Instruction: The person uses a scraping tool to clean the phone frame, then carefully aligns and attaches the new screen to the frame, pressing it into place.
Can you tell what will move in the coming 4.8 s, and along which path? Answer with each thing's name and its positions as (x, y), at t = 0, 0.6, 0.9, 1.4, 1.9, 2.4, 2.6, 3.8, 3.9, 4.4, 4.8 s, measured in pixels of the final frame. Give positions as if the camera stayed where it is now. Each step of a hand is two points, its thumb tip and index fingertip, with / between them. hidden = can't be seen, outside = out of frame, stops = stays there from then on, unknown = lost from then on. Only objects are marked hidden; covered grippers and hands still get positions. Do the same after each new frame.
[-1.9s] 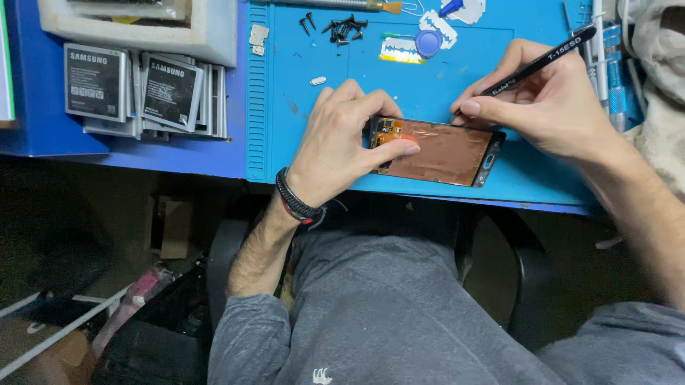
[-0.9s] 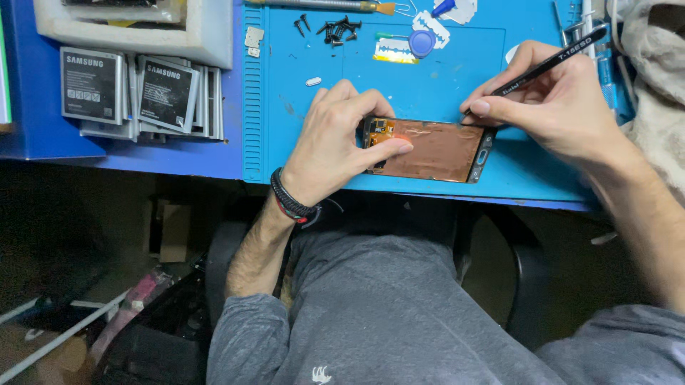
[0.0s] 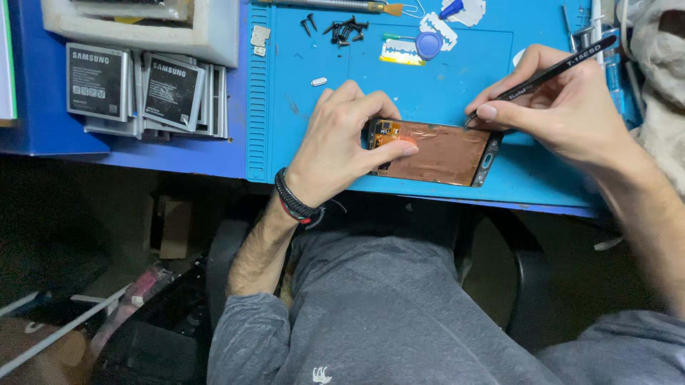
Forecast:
black curved tweezers: (542, 77) (543, 78) (544, 78) (544, 78) (546, 81) (561, 78) (551, 77) (548, 76) (543, 74) (534, 75) (540, 75)
right hand: (476, 109)/(504, 101) (478, 109)/(508, 101) (482, 111)/(514, 101) (481, 110)/(511, 101) (482, 114)/(510, 102) (512, 114)/(527, 63) (504, 120)/(516, 64) (504, 120)/(526, 85) (498, 118)/(521, 86) (490, 117)/(512, 85) (496, 119)/(519, 87)

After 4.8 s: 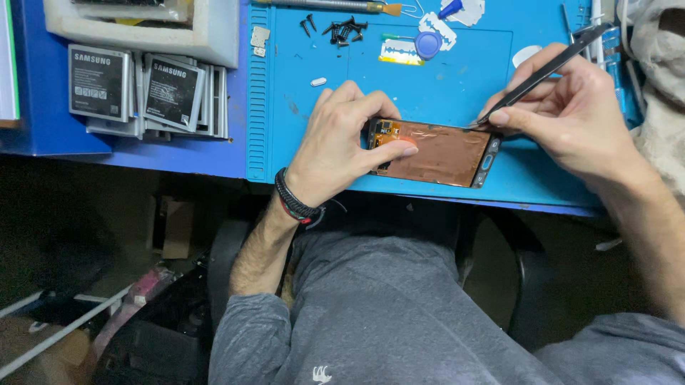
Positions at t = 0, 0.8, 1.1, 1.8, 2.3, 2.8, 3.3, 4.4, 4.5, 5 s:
black curved tweezers: (539, 75) (545, 76) (537, 74) (530, 75) (542, 75) (527, 75) (529, 73) (522, 74) (533, 75) (507, 71)
right hand: (495, 119)/(518, 87) (498, 117)/(522, 88) (492, 117)/(515, 86) (488, 118)/(511, 88) (496, 118)/(517, 88) (484, 118)/(504, 88) (487, 119)/(507, 88) (481, 119)/(501, 87) (487, 120)/(508, 87) (468, 116)/(489, 85)

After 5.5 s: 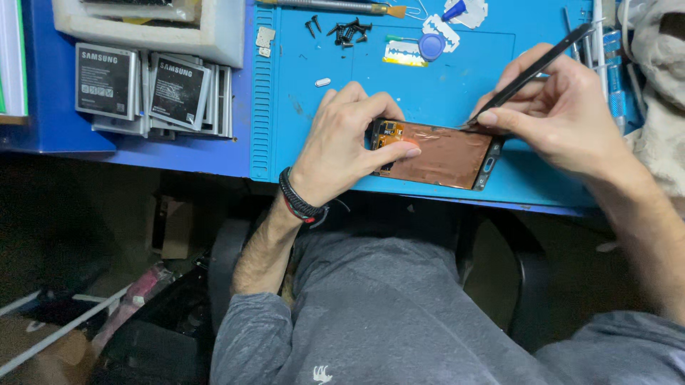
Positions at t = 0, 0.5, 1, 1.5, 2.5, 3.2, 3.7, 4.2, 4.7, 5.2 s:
black curved tweezers: (529, 74) (520, 73) (529, 74) (518, 73) (503, 72) (588, 39) (493, 108) (465, 116) (470, 112) (505, 103)
right hand: (483, 120)/(504, 88) (479, 117)/(500, 87) (484, 119)/(505, 88) (477, 117)/(499, 86) (464, 114)/(485, 85) (546, 63)/(566, 39) (452, 130)/(455, 107) (432, 127)/(437, 118) (433, 130)/(436, 117) (464, 120)/(466, 102)

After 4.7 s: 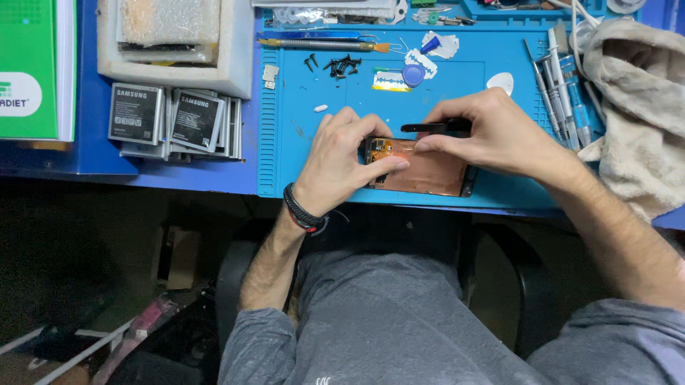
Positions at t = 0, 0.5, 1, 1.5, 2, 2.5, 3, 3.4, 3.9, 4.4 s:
phone screen with copper backing: (420, 167) (422, 167) (416, 159) (420, 132) (419, 156) (410, 161) (408, 161) (409, 162) (410, 163) (419, 148)
black curved tweezers: (449, 127) (480, 118) (463, 108) (504, 86) (478, 116) (494, 87) (529, 62) (519, 73) (519, 89) (510, 99)
left hand: (406, 164)/(388, 141) (407, 163)/(388, 144) (427, 150)/(418, 136) (410, 124)/(402, 115) (422, 142)/(418, 118) (410, 137)/(422, 116) (410, 136)/(419, 111) (413, 138)/(420, 113) (413, 140)/(418, 116) (416, 141)/(399, 85)
right hand: (419, 144)/(421, 133) (446, 135)/(446, 119) (425, 128)/(432, 110) (467, 109)/(483, 78) (448, 139)/(456, 117) (483, 98)/(477, 93) (480, 98)/(511, 68) (482, 101)/(492, 84) (479, 94)/(492, 87) (456, 106)/(463, 119)

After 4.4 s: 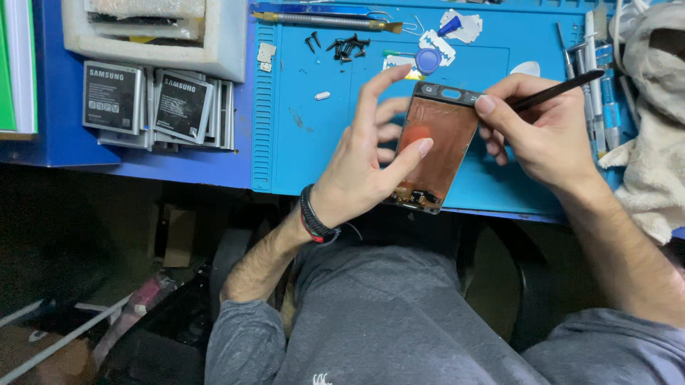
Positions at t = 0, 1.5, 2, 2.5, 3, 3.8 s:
phone screen with copper backing: (432, 148) (435, 159) (427, 152) (427, 157) (425, 157) (435, 124)
black curved tweezers: (541, 97) (553, 113) (584, 78) (565, 68) (563, 76) (559, 111)
left hand: (431, 143)/(414, 76) (417, 154)/(406, 100) (418, 148)/(414, 132) (414, 140)/(420, 134) (411, 141)/(412, 136) (391, 125)/(407, 86)
right hand: (476, 101)/(483, 116) (467, 136)/(476, 141) (543, 83)/(551, 41) (508, 104)/(544, 70) (557, 85)/(544, 68) (461, 159)/(463, 126)

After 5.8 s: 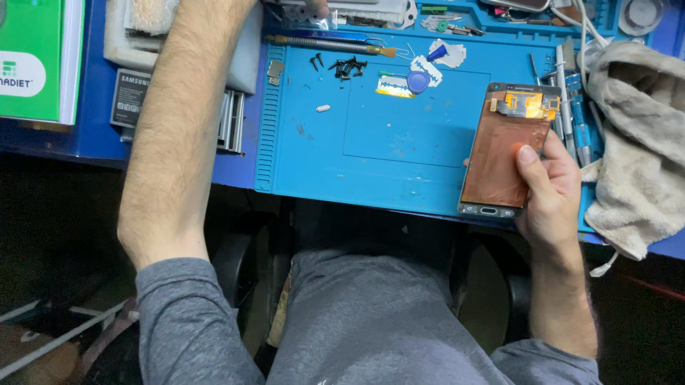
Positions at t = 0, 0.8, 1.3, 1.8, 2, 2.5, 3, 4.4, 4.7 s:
phone screen with copper backing: (508, 150) (550, 140) (553, 138) (554, 136) (553, 136) (517, 142) (485, 129) (401, 139) (376, 160)
black phone frame with silver battery: hidden (413, 143) (418, 156) (407, 155) (418, 158) (427, 160) stops
right hand: (524, 149)/(514, 125) (566, 141)/(552, 118) (569, 141)/(554, 121) (571, 140)/(560, 115) (569, 140)/(557, 115) (533, 138)/(520, 119) (481, 123)/(492, 109) (385, 189)/(396, 167) (382, 190)/(388, 161)

